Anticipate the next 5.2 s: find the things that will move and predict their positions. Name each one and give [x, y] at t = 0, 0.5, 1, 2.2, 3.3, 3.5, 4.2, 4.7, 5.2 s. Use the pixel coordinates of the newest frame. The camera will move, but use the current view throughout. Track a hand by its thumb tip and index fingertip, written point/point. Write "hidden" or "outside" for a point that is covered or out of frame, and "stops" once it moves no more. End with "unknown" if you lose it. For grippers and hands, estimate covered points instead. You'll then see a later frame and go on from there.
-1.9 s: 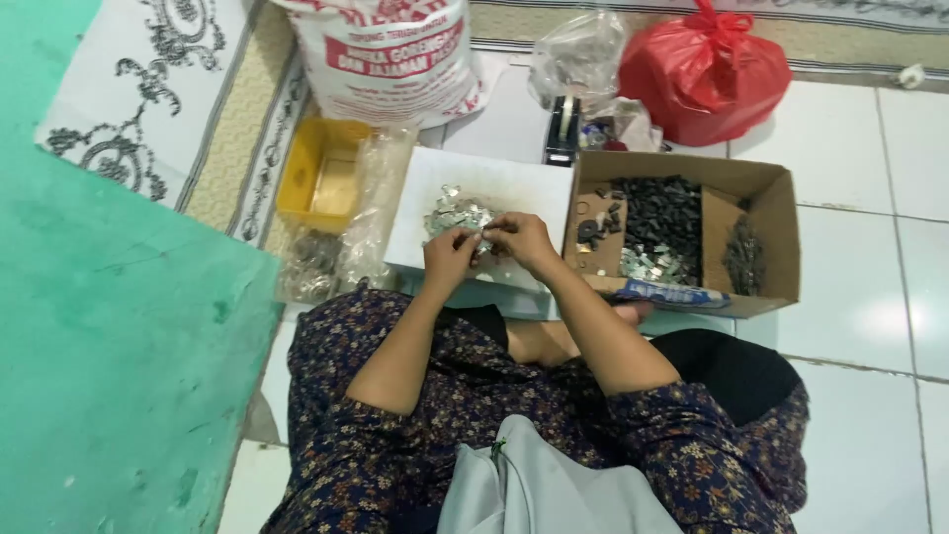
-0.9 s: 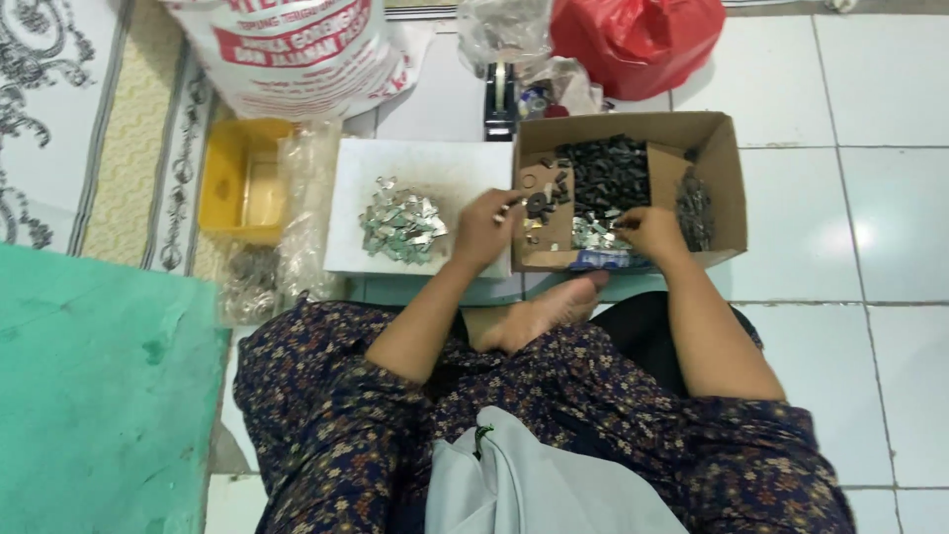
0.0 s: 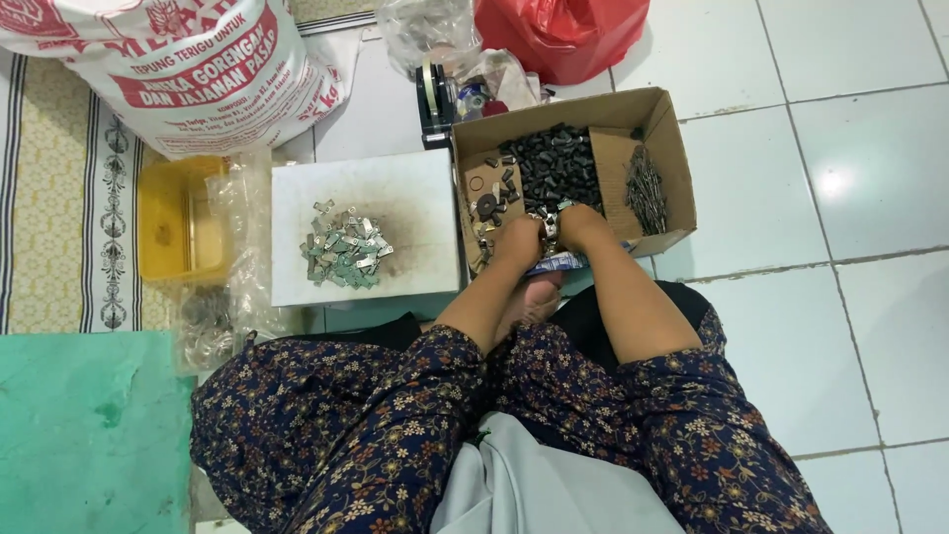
left hand: [534, 239]/[539, 237] [535, 229]/[540, 224] [542, 216]/[534, 213] [528, 218]/[524, 218] [326, 239]/[314, 221] [351, 234]/[343, 219] [530, 231]/[534, 221] [531, 230]/[531, 226] [535, 213]/[535, 210]
right hand: [563, 235]/[563, 230] [556, 232]/[557, 225] [551, 224]/[554, 206] [534, 215]/[539, 201] [398, 210]/[382, 187] [473, 199]/[463, 180] [569, 232]/[567, 226] [563, 229]/[560, 222] [552, 219]/[556, 211]

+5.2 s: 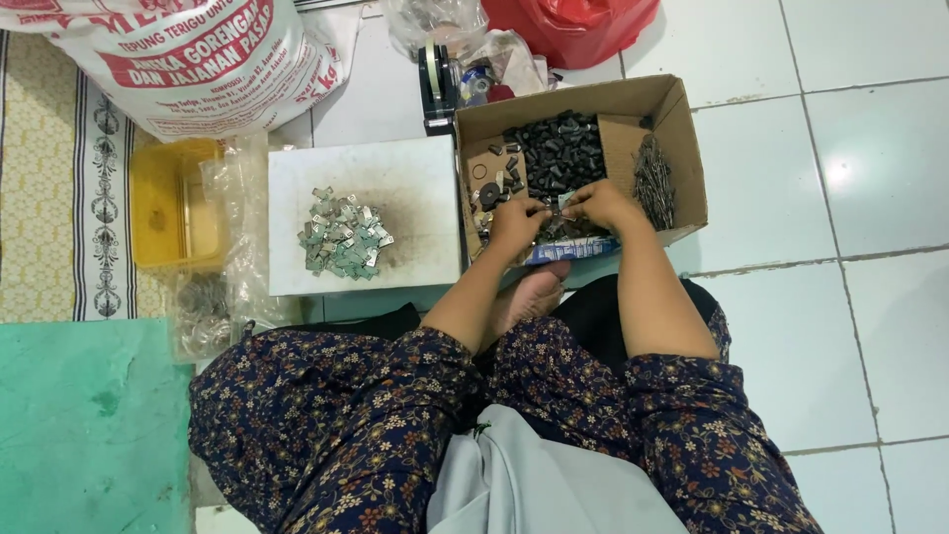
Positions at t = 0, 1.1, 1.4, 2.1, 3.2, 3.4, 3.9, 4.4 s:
bunch of small silver metal plates: [556, 214] [561, 202] [538, 199] [350, 216] hidden hidden hidden hidden
left hand: [544, 208]/[543, 205] [551, 199]/[549, 194] [529, 201]/[527, 194] [342, 227]/[338, 220] [538, 209]/[544, 199] [537, 225]/[537, 218] [538, 226]/[541, 224] [545, 210]/[542, 203]
right hand: [561, 215]/[565, 206] [563, 204]/[567, 196] [543, 203]/[546, 193] [357, 225]/[359, 215] [566, 221]/[562, 209] [565, 230]/[566, 209] [563, 221]/[561, 215] [561, 217]/[560, 209]

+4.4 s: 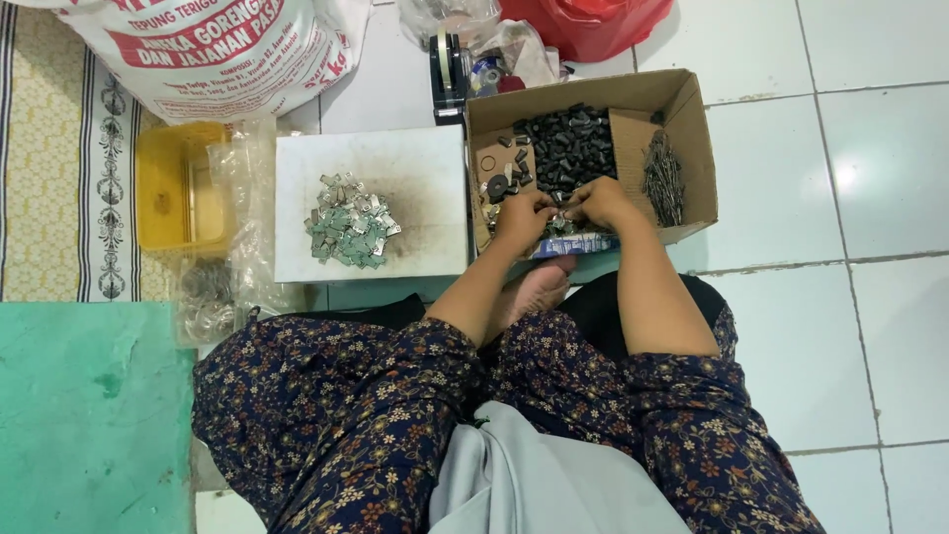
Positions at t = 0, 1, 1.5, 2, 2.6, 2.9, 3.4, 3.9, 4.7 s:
bunch of small silver metal plates: [560, 215] [526, 208] [369, 215] hidden hidden hidden hidden hidden hidden
left hand: [551, 208]/[549, 201] [523, 212]/[516, 198] [368, 220]/[356, 210] [312, 211]/[307, 197] [516, 210]/[519, 198] [509, 225]/[509, 219] [468, 217]/[484, 206] [474, 218]/[484, 214] [487, 211]/[486, 223]
right hand: [568, 215]/[567, 207] [528, 211]/[531, 202] [375, 224]/[377, 207] [409, 200]/[401, 181] [574, 216]/[571, 201] [565, 220]/[559, 206] [497, 227]/[488, 214] stops

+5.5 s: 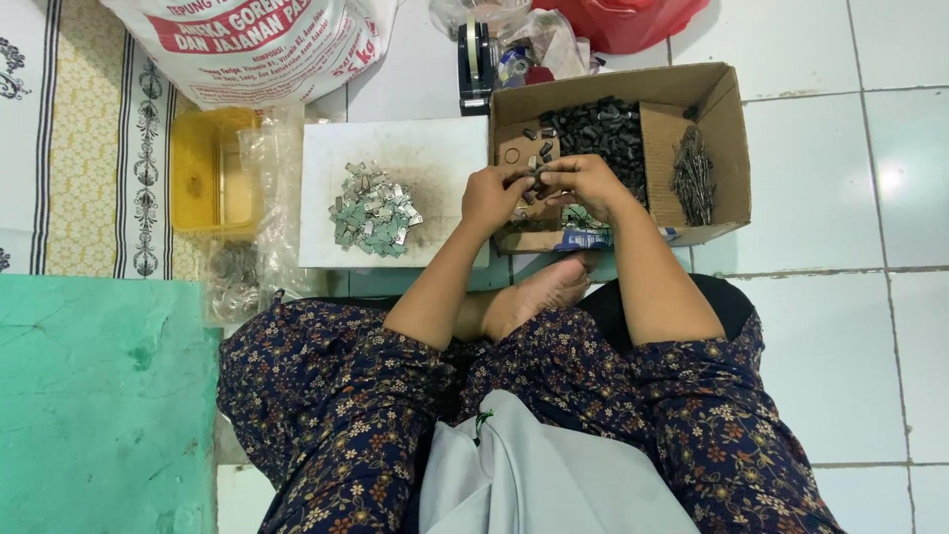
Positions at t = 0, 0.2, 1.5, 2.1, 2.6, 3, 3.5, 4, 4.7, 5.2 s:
bunch of small silver metal plates: [537, 178] [532, 171] [364, 190] hidden hidden hidden hidden hidden hidden hidden
left hand: [531, 179]/[529, 170] [525, 172]/[524, 164] [338, 197]/[337, 187] [497, 194]/[497, 185] [508, 215]/[508, 209] [515, 209]/[514, 209] [515, 210]/[519, 214] [516, 207]/[521, 207] [517, 197]/[523, 209] [456, 193]/[455, 181]
right hand: [539, 177]/[538, 173] [536, 171]/[536, 171] [389, 186]/[387, 177] [529, 174]/[526, 163] [524, 195]/[527, 207] [535, 203]/[543, 198] [554, 195]/[558, 188] [545, 216]/[545, 214] [552, 202]/[551, 196] [472, 193]/[477, 180]

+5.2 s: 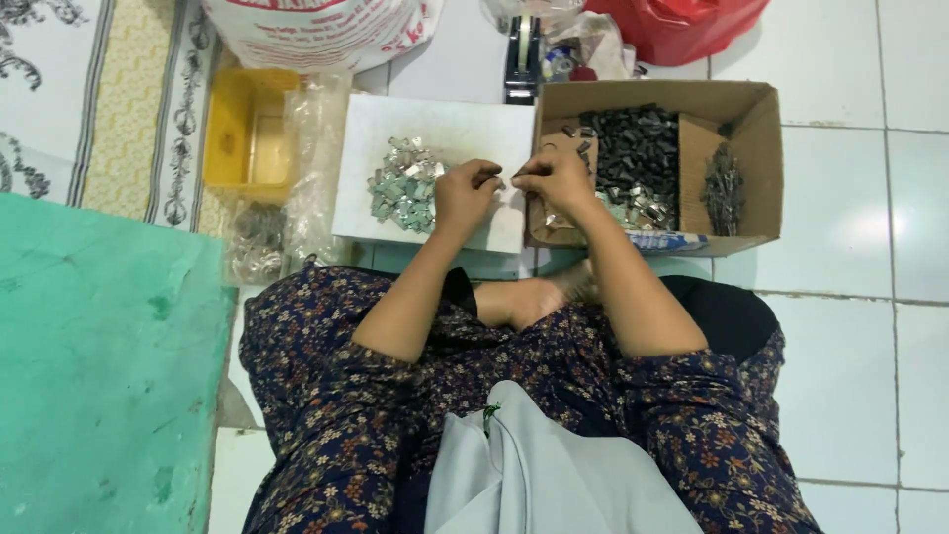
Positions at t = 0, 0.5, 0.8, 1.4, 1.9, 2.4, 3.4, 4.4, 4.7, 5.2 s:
small clear plastic bag: hidden hidden hidden hidden hidden hidden [324, 198] [412, 278] [416, 276] [393, 296]
left hand: [496, 182]/[497, 169] [401, 173]/[399, 157] [351, 165]/[344, 150] [283, 220]/[268, 204] [299, 197]/[281, 177] [286, 192]/[286, 182] [268, 219]/[275, 215] [401, 290]/[393, 281] [402, 293]/[405, 297] [379, 296]/[361, 286]
right hand: [513, 183]/[519, 171] [431, 179]/[430, 162] [443, 161]/[439, 145] [301, 219]/[294, 205] [317, 223]/[319, 215] [309, 217]/[306, 211] [344, 210]/[352, 187] [421, 290]/[433, 282] [432, 285]/[431, 274] [401, 305]/[394, 304]

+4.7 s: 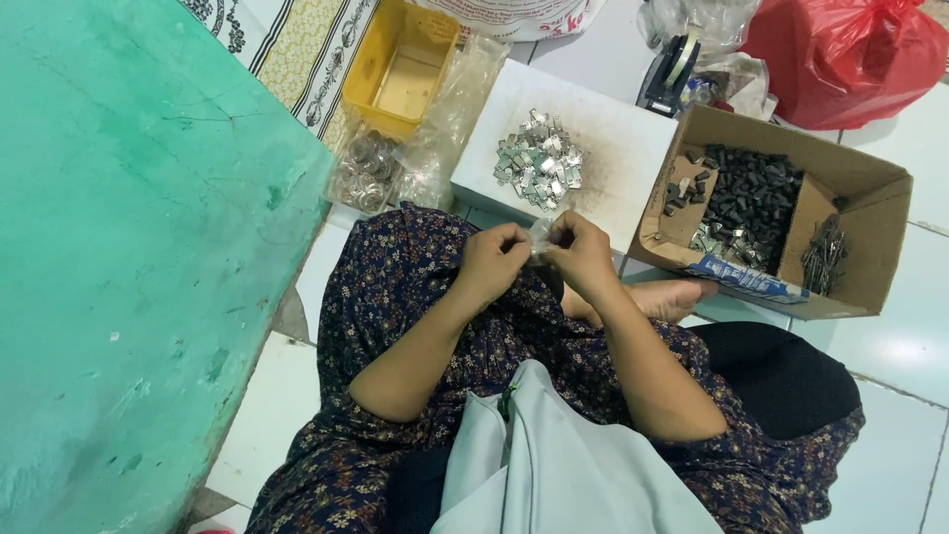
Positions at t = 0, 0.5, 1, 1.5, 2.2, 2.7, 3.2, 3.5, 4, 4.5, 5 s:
small clear plastic bag: [540, 237] [519, 248] [546, 239] [520, 246] [517, 170] [526, 155] [523, 150] [524, 146] [533, 126] [532, 124] [525, 128]
bunch of small silver metal plates: hidden hidden hidden hidden hidden [572, 166] [584, 162] [593, 129] [537, 99] [538, 117] hidden
left hand: [525, 248]/[528, 253] [498, 245]/[492, 230] [542, 260]/[534, 243] [493, 236]/[505, 229] [499, 172]/[503, 160] [520, 168]/[517, 158] [526, 170]/[523, 155] [523, 162]/[519, 139] [540, 140]/[532, 111] [536, 142]/[530, 112] [526, 139]/[524, 105]
right hand: [547, 251]/[550, 241] [526, 258]/[521, 254] [556, 252]/[558, 204] [531, 238]/[519, 230] [538, 189]/[552, 153] [570, 173]/[577, 151] [573, 170]/[584, 151] [575, 143]/[590, 124] [529, 108]/[537, 85] [539, 124]/[543, 95] [525, 118]/[527, 93]

